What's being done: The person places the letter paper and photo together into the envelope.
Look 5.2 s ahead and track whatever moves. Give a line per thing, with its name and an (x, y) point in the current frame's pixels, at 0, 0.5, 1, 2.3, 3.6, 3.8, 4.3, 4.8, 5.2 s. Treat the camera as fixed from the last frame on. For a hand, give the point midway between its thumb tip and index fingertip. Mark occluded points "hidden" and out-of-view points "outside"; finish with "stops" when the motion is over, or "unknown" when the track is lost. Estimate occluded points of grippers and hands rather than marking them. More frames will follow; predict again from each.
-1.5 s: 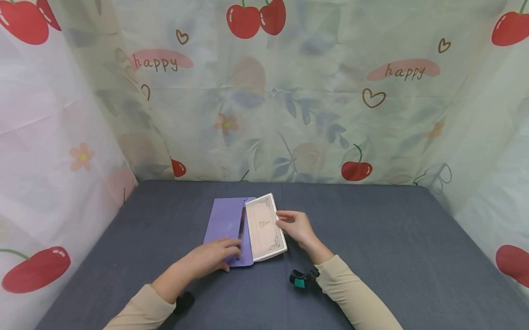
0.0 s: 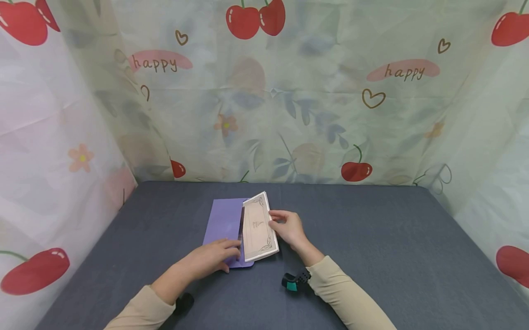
pale pink letter paper and photo stack: (260, 226) (260, 227) (256, 228) (251, 230) (250, 230) stops
right hand: (270, 215) (270, 216) (267, 218) (261, 223) (258, 225) (259, 225) (256, 225) stops

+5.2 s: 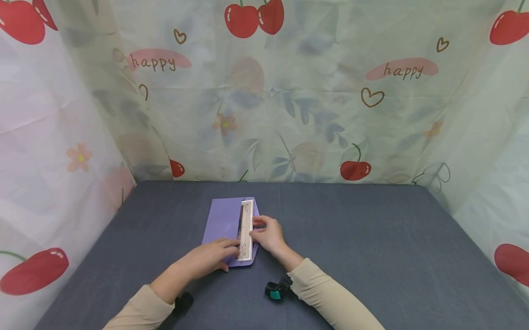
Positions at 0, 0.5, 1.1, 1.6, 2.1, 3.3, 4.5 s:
right hand: (252, 224) (249, 225) (248, 225) (246, 225) (244, 226) (242, 223) (240, 223)

